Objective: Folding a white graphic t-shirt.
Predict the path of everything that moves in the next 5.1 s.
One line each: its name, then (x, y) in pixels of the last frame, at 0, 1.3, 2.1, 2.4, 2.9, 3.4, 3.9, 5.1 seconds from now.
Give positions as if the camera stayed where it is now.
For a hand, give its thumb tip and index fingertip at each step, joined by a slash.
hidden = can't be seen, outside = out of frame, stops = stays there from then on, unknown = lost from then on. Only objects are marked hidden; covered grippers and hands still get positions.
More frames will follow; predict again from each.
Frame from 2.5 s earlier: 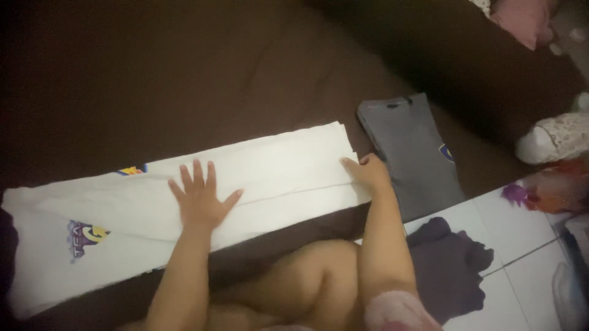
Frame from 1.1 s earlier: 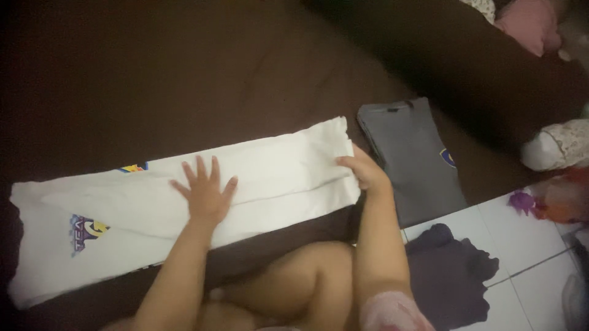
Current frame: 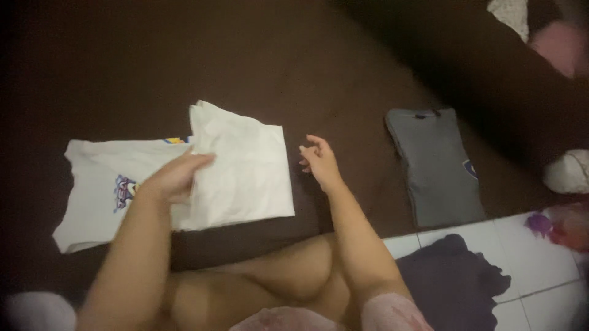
white graphic t-shirt: (189, 182) (165, 185) (169, 185) (249, 178) (258, 180) (260, 176) (262, 176) (263, 189)
left hand: (215, 151)/(211, 147) (83, 190)/(66, 174) (98, 186)/(72, 183) (183, 187)/(173, 185) (197, 154)/(179, 160) (191, 140)/(185, 141) (194, 144)/(174, 146) (208, 204)/(182, 192)
right hand: (301, 148)/(306, 137) (238, 230)/(226, 196) (247, 148)/(256, 148) (316, 140)/(323, 141) (320, 126)/(327, 119) (313, 118)/(321, 127) (320, 121)/(327, 122) (329, 184)/(345, 188)

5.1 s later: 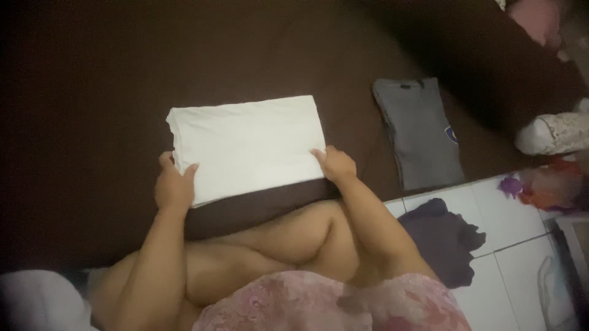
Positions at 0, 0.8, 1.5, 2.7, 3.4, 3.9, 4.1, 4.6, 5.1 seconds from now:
left hand: (194, 167)/(167, 155) (184, 166)/(155, 153) (240, 143)/(208, 119) (205, 134)/(171, 112) (265, 139)/(254, 118) (226, 138)/(203, 114) (266, 149)/(255, 130) (204, 160)/(168, 142) (257, 171)/(237, 148)
right hand: (313, 149)/(328, 154) (325, 138)/(337, 147) (274, 138)/(288, 114) (274, 132)/(286, 110) (267, 135)/(270, 115) (285, 131)/(296, 111) (263, 153)/(264, 132) (303, 137)/(317, 121) (262, 171)/(266, 147)

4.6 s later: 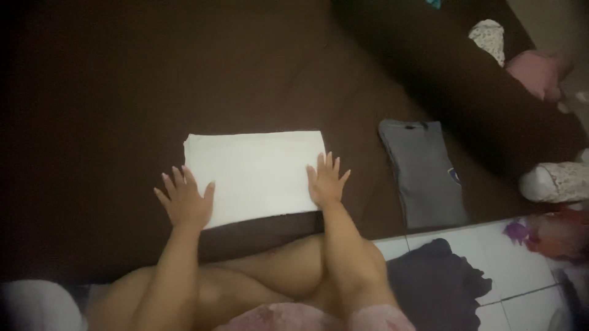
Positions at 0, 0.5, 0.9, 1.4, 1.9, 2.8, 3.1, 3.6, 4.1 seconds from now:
white graphic t-shirt: (258, 177) (258, 177) (258, 177) (253, 189) (250, 180) (242, 149) (244, 147) (245, 166) (247, 176)
left hand: (213, 185)/(182, 167) (263, 197)/(245, 175) (216, 185)/(186, 170) (195, 160)/(171, 158) (187, 145)/(179, 141) (171, 182)/(172, 176) (195, 178)/(177, 184) (194, 203)/(186, 218) (243, 176)/(237, 164)
right hand: (307, 167)/(321, 152) (267, 198)/(272, 175) (311, 173)/(326, 158) (323, 159)/(326, 161) (320, 148)/(322, 148) (324, 159)/(325, 158) (314, 166)/(317, 169) (315, 189)/(319, 185) (291, 165)/(298, 153)

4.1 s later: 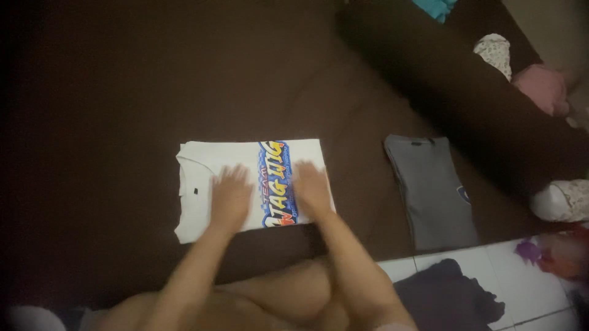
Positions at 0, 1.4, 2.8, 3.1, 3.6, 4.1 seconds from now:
left hand: (248, 187)/(241, 175) (241, 170)/(218, 148) (214, 207)/(187, 188) (196, 203)/(176, 194) (191, 202)/(168, 195) (213, 201)/(195, 196)
right hand: (296, 176)/(302, 164) (282, 167)/(290, 149) (309, 189)/(324, 174) (316, 184)/(325, 175) (317, 186)/(322, 185) (320, 181)/(324, 181)

